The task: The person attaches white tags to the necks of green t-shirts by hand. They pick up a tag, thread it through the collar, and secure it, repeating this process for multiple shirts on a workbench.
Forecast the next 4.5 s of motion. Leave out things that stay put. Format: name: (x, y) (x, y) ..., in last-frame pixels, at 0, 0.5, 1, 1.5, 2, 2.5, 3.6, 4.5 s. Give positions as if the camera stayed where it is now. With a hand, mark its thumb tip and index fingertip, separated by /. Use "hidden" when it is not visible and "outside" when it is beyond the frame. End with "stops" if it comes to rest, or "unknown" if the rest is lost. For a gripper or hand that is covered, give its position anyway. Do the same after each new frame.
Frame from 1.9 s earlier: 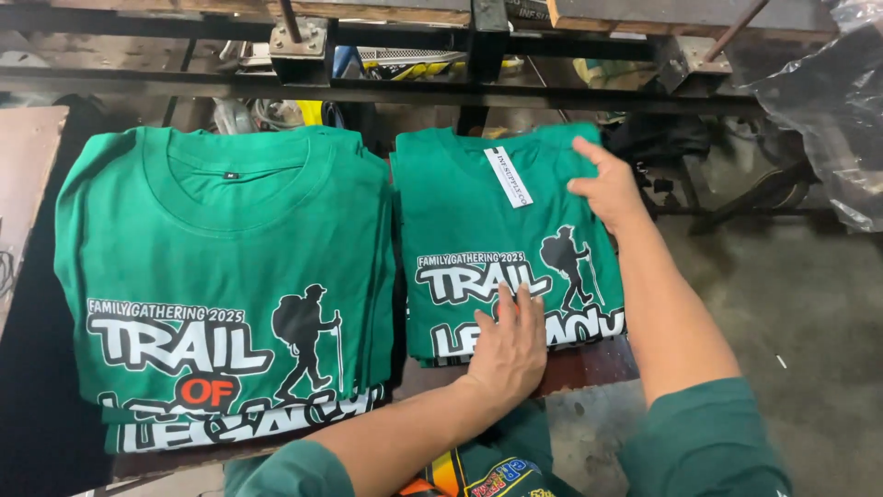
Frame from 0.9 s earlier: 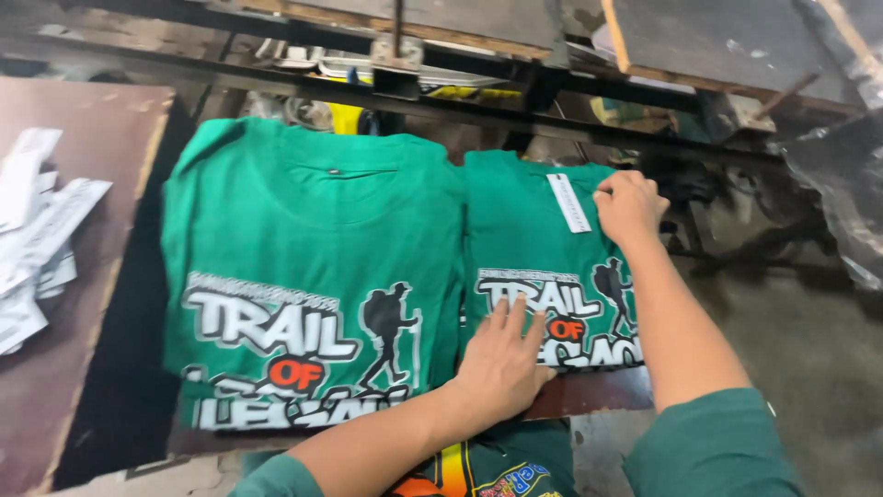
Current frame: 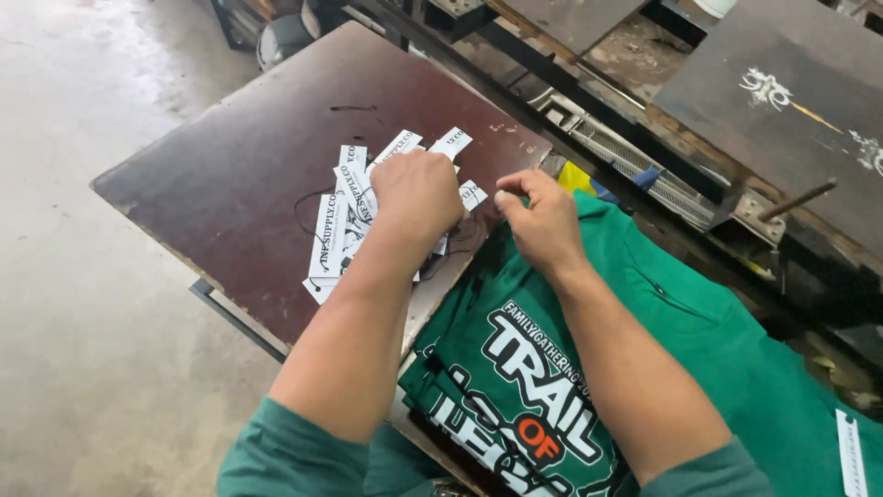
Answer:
white hang tag with black string: (462, 199) (457, 190) (487, 193) (512, 161) (529, 149) (542, 170) (662, 205) (517, 229)
left hand: (446, 192)/(436, 190) (432, 189)/(432, 185) (472, 180)/(472, 182) (450, 153)/(455, 152) (451, 156)/(458, 158) (475, 144)/(479, 145) (584, 194)/(581, 167) (670, 300)/(668, 291)
right hand: (500, 195)/(496, 189) (488, 210)/(488, 182) (498, 195)/(498, 179) (535, 177)/(534, 160) (551, 172)/(550, 156) (531, 179)/(537, 151) (668, 210)/(658, 203) (666, 282)/(684, 278)

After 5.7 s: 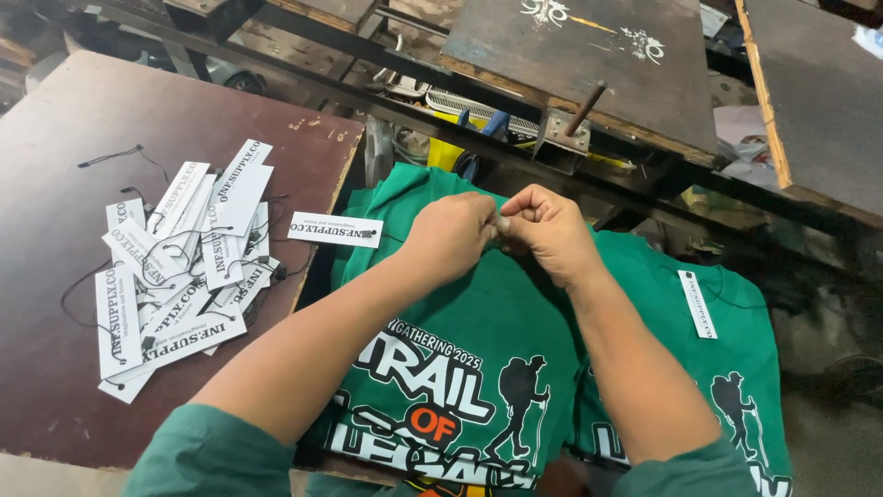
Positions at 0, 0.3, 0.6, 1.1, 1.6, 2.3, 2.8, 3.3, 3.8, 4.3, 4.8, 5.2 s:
right hand: (495, 225)/(503, 213) (515, 235)/(512, 226) (506, 236)/(506, 230) (502, 234)/(507, 236) (505, 215)/(509, 221) (510, 232)/(513, 230) stops

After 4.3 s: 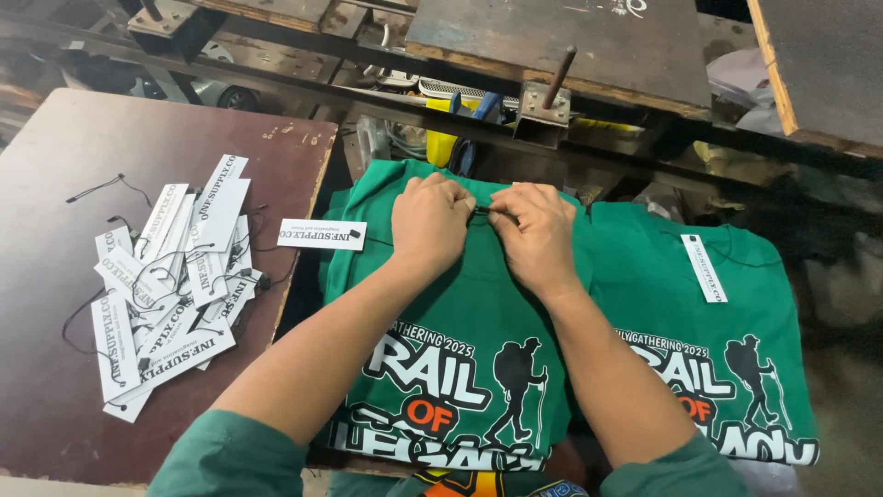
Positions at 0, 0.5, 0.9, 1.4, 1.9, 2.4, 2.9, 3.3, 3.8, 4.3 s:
left hand: (468, 203)/(463, 211) (470, 205)/(464, 213) (468, 208)/(463, 215) (471, 210)/(464, 217) (472, 208)/(464, 218) (472, 211)/(467, 218) (468, 202)/(469, 213) (476, 220)/(459, 223) (465, 210)/(458, 213) (466, 207)/(461, 210)

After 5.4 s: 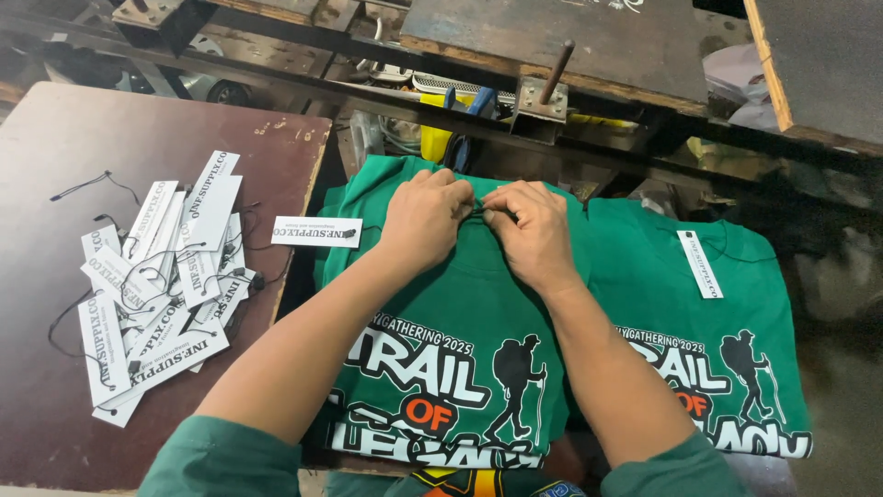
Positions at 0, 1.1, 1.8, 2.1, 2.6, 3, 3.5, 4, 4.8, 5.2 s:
white hang tag with black string: (317, 232) (317, 232) (316, 232) (317, 231) (318, 231) (319, 229) (321, 229) (339, 229) (393, 227) (403, 228)
left hand: (468, 207)/(462, 210) (471, 209)/(461, 209) (472, 205)/(464, 208) (469, 209)/(459, 208) (468, 211)/(459, 213) (473, 211)/(464, 210) (475, 212)/(464, 211) (468, 197)/(467, 197) (453, 184)/(445, 182) (436, 166)/(438, 166)
right hand: (484, 213)/(486, 215) (491, 212)/(495, 216) (490, 210)/(497, 216) (490, 209)/(496, 216) (490, 210)/(496, 215) (491, 212)/(495, 216) (488, 209)/(492, 217) (546, 223)/(546, 235) (505, 269)/(494, 246) (493, 248)/(489, 258)

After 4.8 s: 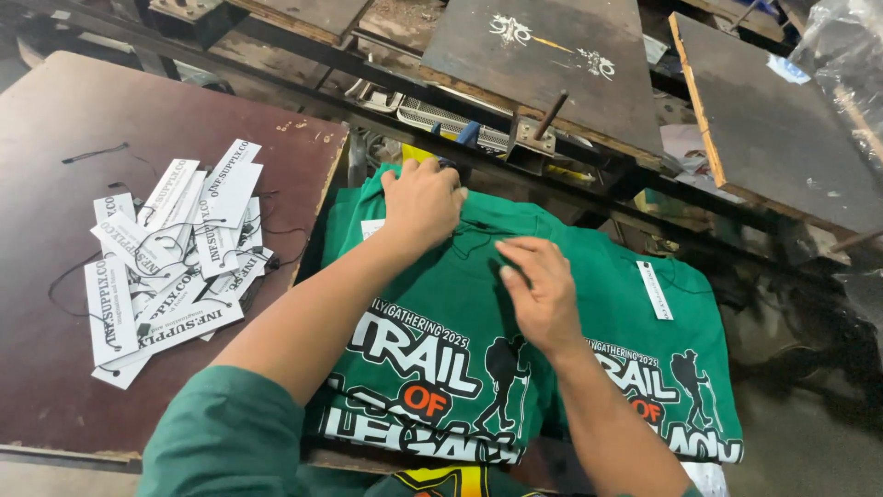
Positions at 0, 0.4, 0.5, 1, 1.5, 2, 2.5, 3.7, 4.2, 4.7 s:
white hang tag with black string: (400, 228) (411, 229) (415, 229) (469, 233) (467, 231) (465, 211) (458, 220) stops
folded green printed t-shirt: (444, 315) (444, 315) (444, 315) (444, 315) (444, 315) (444, 315) (444, 315) (444, 315) (444, 292) (450, 281)
left hand: (459, 195)/(451, 193) (450, 175)/(449, 177) (451, 177)/(449, 178) (447, 203)/(445, 190) (439, 196)/(439, 184) (470, 220)/(459, 198) (453, 199)/(445, 180) (523, 446)/(537, 382) (512, 422)/(539, 384) (474, 371)/(487, 370)
right hand: (507, 267)/(500, 246) (497, 248)/(492, 258) (516, 241)/(504, 246) (599, 263)/(592, 266) (597, 244)/(590, 245) (593, 241)/(587, 243) (546, 298)/(545, 297) (565, 362)/(563, 334) (569, 364)/(563, 338) (595, 339)/(585, 299)

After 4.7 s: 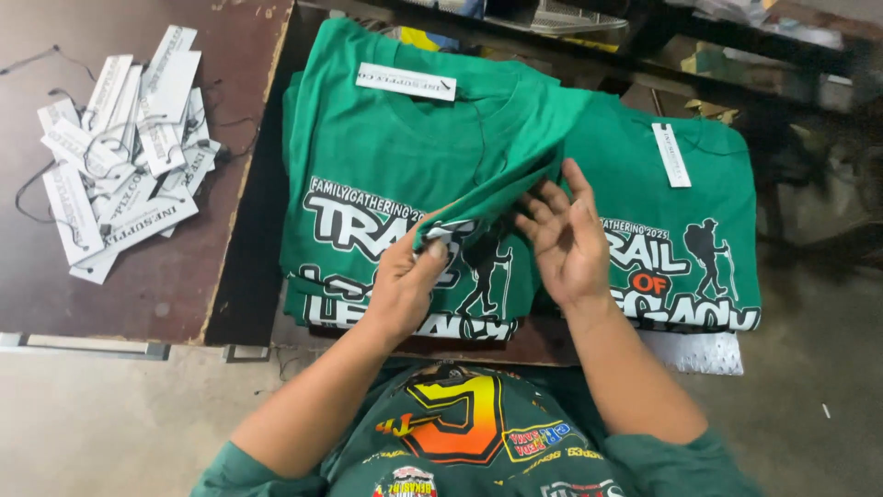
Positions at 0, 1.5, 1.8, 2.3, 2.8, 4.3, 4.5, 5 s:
white hang tag with black string: (406, 81) (624, 91) (658, 137) (652, 144) stops
folded green printed t-shirt: (421, 166) (665, 173) (697, 214) (591, 140) stops
white hang tag with black string: (171, 87) hidden hidden hidden hidden (178, 92) (181, 90) (176, 109)
left hand: (440, 250)/(453, 248) (564, 254)/(610, 231) (628, 289)/(657, 265) (669, 290)/(660, 234) (650, 179)/(603, 133) (175, 89)/(159, 75) (203, 111)/(162, 90) (171, 112)/(155, 105)
right hand: (575, 207)/(567, 167) (748, 132)/(847, 74) (754, 182)/(802, 148) (773, 160)/(833, 116) (680, 171)/(704, 143) (232, 73)/(211, 46) (250, 61)/(234, 33) (242, 62)/(233, 39)

